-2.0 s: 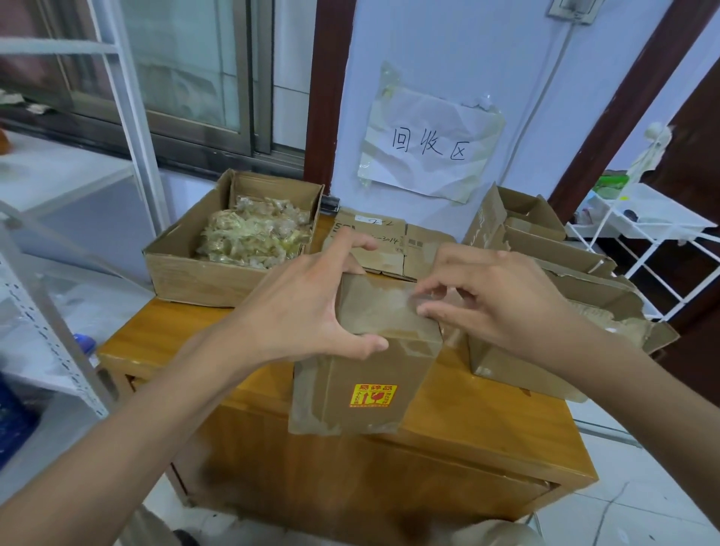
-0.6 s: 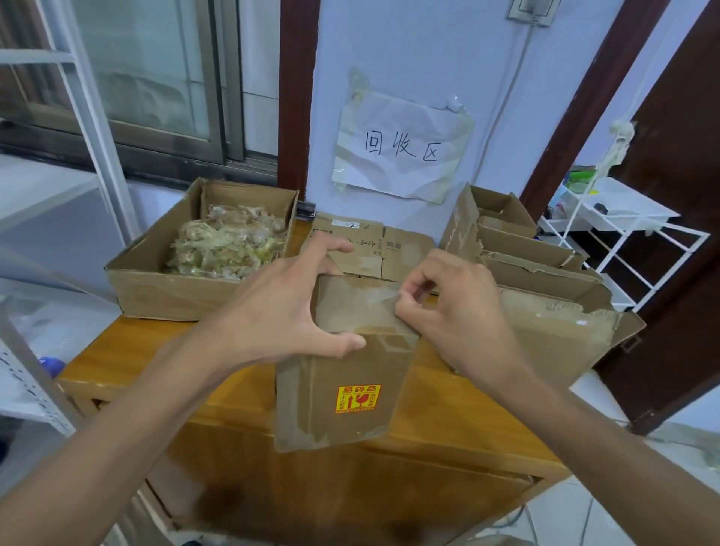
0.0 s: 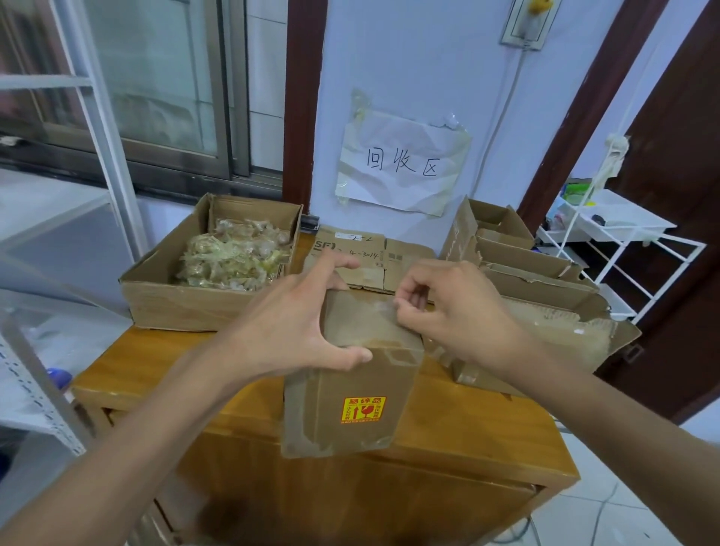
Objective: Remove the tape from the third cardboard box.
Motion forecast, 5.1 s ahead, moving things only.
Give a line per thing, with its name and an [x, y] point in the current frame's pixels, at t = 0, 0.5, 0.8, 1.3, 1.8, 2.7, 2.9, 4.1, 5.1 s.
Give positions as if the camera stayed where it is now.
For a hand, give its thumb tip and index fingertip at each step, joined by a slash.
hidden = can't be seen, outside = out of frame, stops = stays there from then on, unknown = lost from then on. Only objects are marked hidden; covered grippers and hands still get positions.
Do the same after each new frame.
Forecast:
small cardboard box with yellow fragile sticker: [353, 371] [356, 374] [357, 375] [368, 376] [376, 385] [370, 385] [370, 384] [369, 379] [382, 393]
strip of clear packing tape: [394, 306] [398, 306] [434, 319] [444, 354] [460, 403] [458, 389] [459, 391] [458, 384] [467, 422]
left hand: [371, 361]/[362, 262] [374, 363]/[367, 268] [373, 365]/[373, 283] [377, 387]/[380, 303] [374, 429]/[382, 331] [374, 421]/[379, 328] [376, 414]/[378, 322] [374, 400]/[382, 317] [379, 444]/[391, 343]
right hand: [400, 307]/[405, 311] [394, 294]/[408, 304] [435, 289]/[435, 310] [398, 295]/[419, 297] [434, 350]/[438, 340] [402, 340]/[408, 342] [420, 321]/[420, 328] [401, 310]/[416, 324] [401, 361]/[399, 342]

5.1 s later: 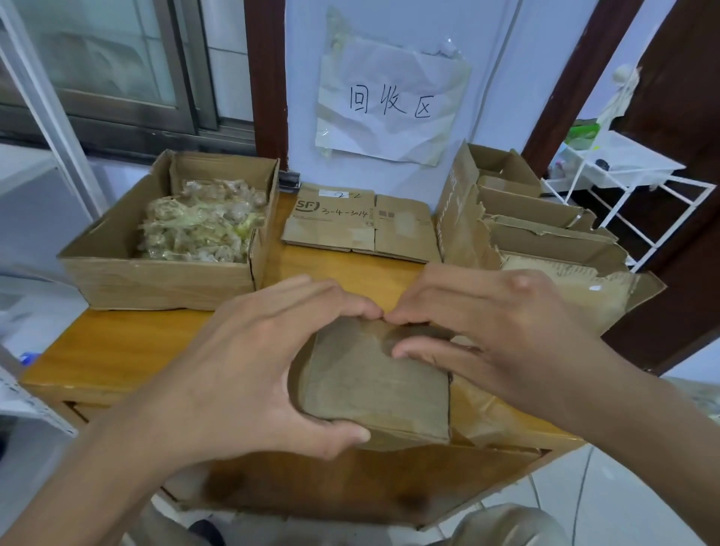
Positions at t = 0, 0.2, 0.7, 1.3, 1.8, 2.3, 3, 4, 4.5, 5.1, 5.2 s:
small cardboard box with yellow fragile sticker: [371, 383] [370, 381] [361, 381] [357, 379] [359, 381] [363, 381] [376, 375] [376, 369] [369, 389] [364, 388] [370, 384]
strip of clear packing tape: [478, 414] [476, 408] [473, 392] [474, 388] [477, 383] [472, 399] [482, 327] [461, 382] [438, 389] [433, 394] [432, 394]
left hand: [370, 447]/[381, 320] [366, 442]/[376, 316] [366, 423]/[382, 306] [367, 411]/[370, 310] [369, 416]/[384, 304] [374, 418]/[387, 304] [377, 412]/[385, 297] [375, 392]/[397, 278] [447, 431]/[447, 326] [413, 392]/[416, 336] [408, 396]/[417, 329]
right hand: [395, 342]/[391, 318] [402, 322]/[407, 324] [408, 319]/[404, 320] [408, 307]/[414, 313] [404, 317]/[412, 315] [408, 315]/[413, 319] [512, 308]/[503, 315] [452, 320]/[469, 365] [451, 338]/[442, 392] [457, 363]/[448, 397] [456, 362]/[441, 383]

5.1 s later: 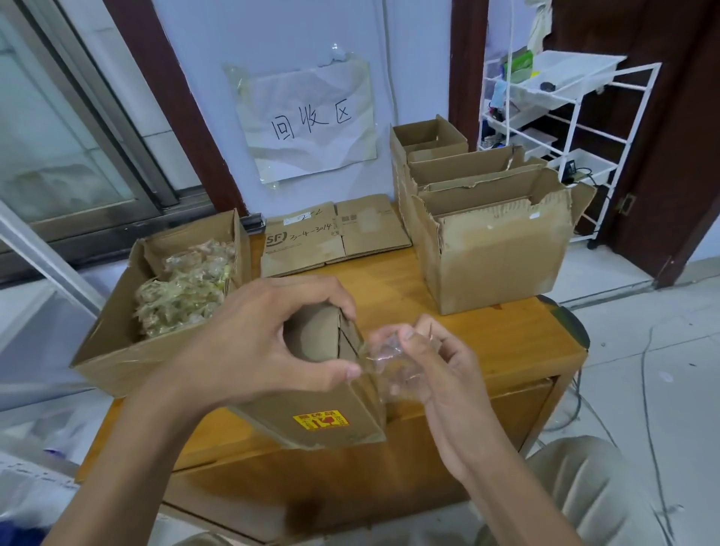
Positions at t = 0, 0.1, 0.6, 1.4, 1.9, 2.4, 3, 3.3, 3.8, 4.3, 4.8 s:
small cardboard box with yellow fragile sticker: [317, 383] [317, 378] [309, 369] [326, 344] [318, 323] [316, 340] [325, 346] [326, 345] [329, 341] [326, 345] [323, 355]
strip of clear packing tape: [391, 366] [391, 366] [425, 348] [402, 361] [358, 307] [349, 325] [352, 329] [355, 328] [363, 329] [358, 331] [366, 337]
left hand: [357, 372]/[353, 324] [350, 376]/[348, 318] [332, 431]/[305, 344] [337, 387]/[286, 249] [329, 376]/[268, 272] [330, 390]/[261, 297] [346, 398]/[277, 313] [343, 395]/[275, 311] [346, 393]/[275, 313] [343, 395]/[277, 316] [345, 400]/[280, 319]
right hand: [401, 332]/[407, 364] [399, 333]/[400, 355] [446, 316]/[440, 311] [349, 351]/[377, 243] [360, 370]/[356, 284] [364, 360]/[352, 301] [383, 307]/[400, 335] [372, 338]/[391, 343] [387, 338]/[396, 343] [374, 331]/[413, 339] [359, 334]/[411, 341]

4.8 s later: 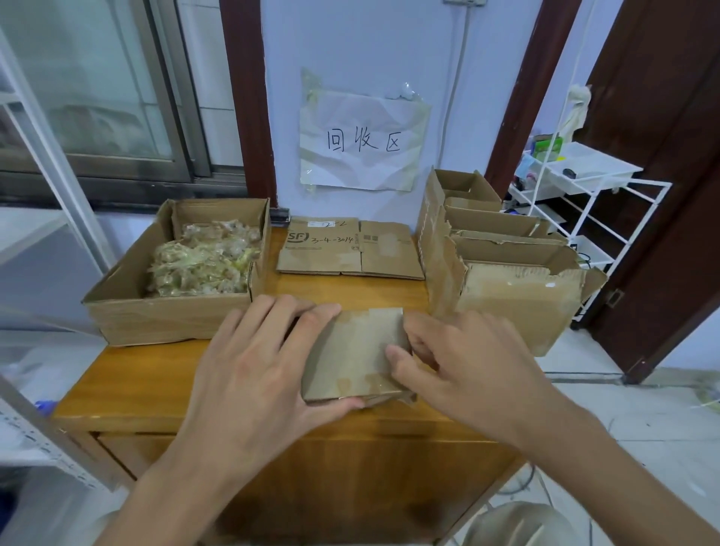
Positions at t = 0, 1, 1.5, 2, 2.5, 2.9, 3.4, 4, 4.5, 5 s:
small cardboard box with yellow fragile sticker: [354, 355] [352, 354] [349, 353] [351, 371] [357, 370] [349, 337] [333, 365] [364, 369] [362, 372] [371, 373]
strip of clear packing tape: [401, 349] [412, 357] [384, 359] [394, 333] [381, 276] [348, 254] [325, 284] [310, 315] [312, 300] [309, 299]
left hand: [362, 402]/[318, 312] [364, 403]/[313, 317] [401, 332]/[387, 286] [404, 327]/[396, 324] [359, 266]/[374, 270] [337, 247]/[334, 258] [299, 285]/[292, 293] [299, 295]/[305, 330] [304, 313]/[299, 326] [295, 305]/[298, 312]
right hand: [395, 345]/[440, 363] [395, 324]/[433, 355] [389, 331]/[401, 370] [408, 324]/[405, 363] [393, 265]/[419, 295] [358, 241]/[376, 259] [339, 272]/[363, 284] [341, 313]/[356, 274] [343, 306]/[343, 295] [355, 304]/[349, 297]

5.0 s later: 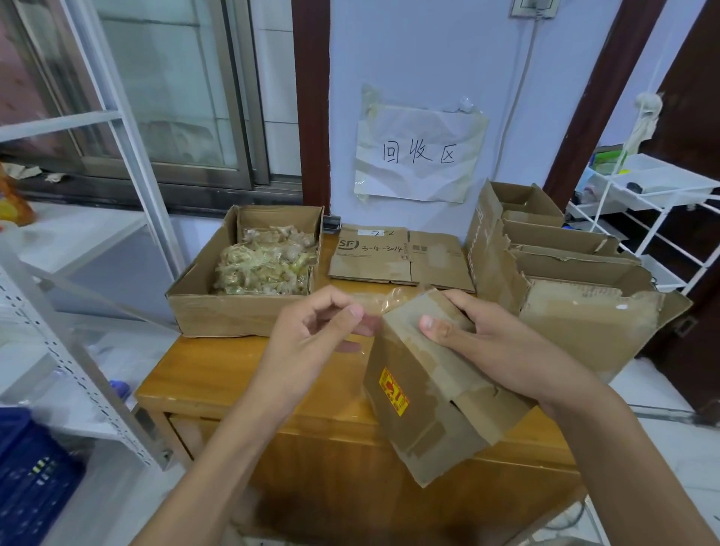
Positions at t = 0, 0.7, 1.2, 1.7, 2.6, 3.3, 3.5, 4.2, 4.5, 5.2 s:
small cardboard box with yellow fragile sticker: [436, 383] [444, 380] [452, 400] [468, 397] [460, 423] [454, 404] [451, 392] [447, 387] [446, 379] [470, 356]
strip of clear packing tape: [377, 306] [424, 277] [451, 277] [487, 293] [473, 309] [463, 297] [467, 292] [465, 293] [467, 284] [485, 274]
left hand: [364, 310]/[364, 318] [413, 278]/[415, 300] [439, 278]/[457, 294] [490, 327]/[469, 293] [478, 322]/[434, 326] [462, 300]/[428, 321] [461, 300]/[428, 316] [474, 312]/[438, 312] [465, 294]/[439, 309] [464, 301]/[455, 307]
right hand: [424, 314]/[414, 307] [455, 285]/[430, 294] [476, 305]/[454, 316] [507, 296]/[478, 299] [497, 316]/[482, 336] [483, 303]/[451, 309] [486, 299]/[457, 310] [488, 301]/[455, 306] [490, 296]/[460, 299] [507, 281]/[488, 269]

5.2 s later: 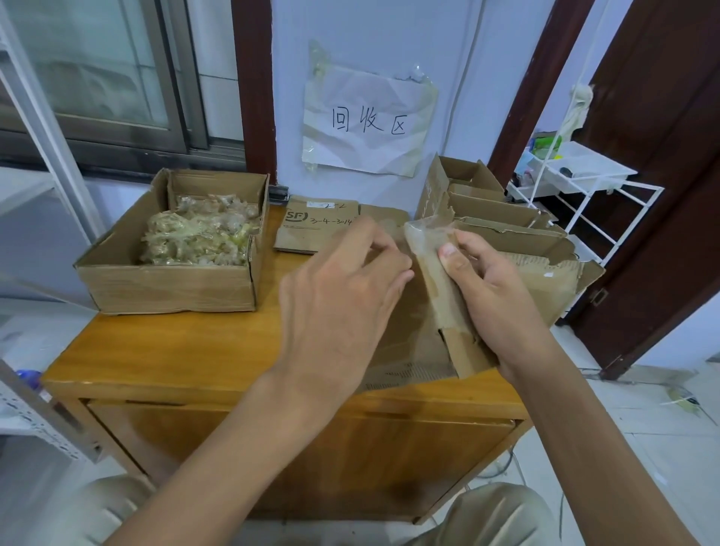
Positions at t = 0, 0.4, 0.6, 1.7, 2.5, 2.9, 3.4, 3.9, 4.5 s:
small cardboard box with yellow fragile sticker: [411, 321] [408, 336] [405, 335] [411, 342] [404, 334] [396, 341] [397, 345] [402, 339] [408, 334]
strip of clear packing tape: [425, 236] [423, 247] [424, 246] [424, 257] [419, 251] [415, 256] [421, 259] [425, 258] [429, 255]
left hand: [404, 264]/[395, 270] [391, 272]/[391, 280] [397, 263]/[392, 272] [391, 269]/[391, 282] [389, 264]/[386, 270] [391, 272]/[382, 276] [398, 275]/[388, 274] [409, 273]/[398, 272] [391, 271]/[389, 278]
right hand: [447, 246]/[430, 234] [443, 256]/[427, 245] [445, 258]/[427, 246] [442, 266]/[433, 254] [438, 260]/[424, 248] [433, 267]/[419, 257] [434, 271]/[421, 263] [438, 271]/[425, 262] [442, 269]/[433, 256]

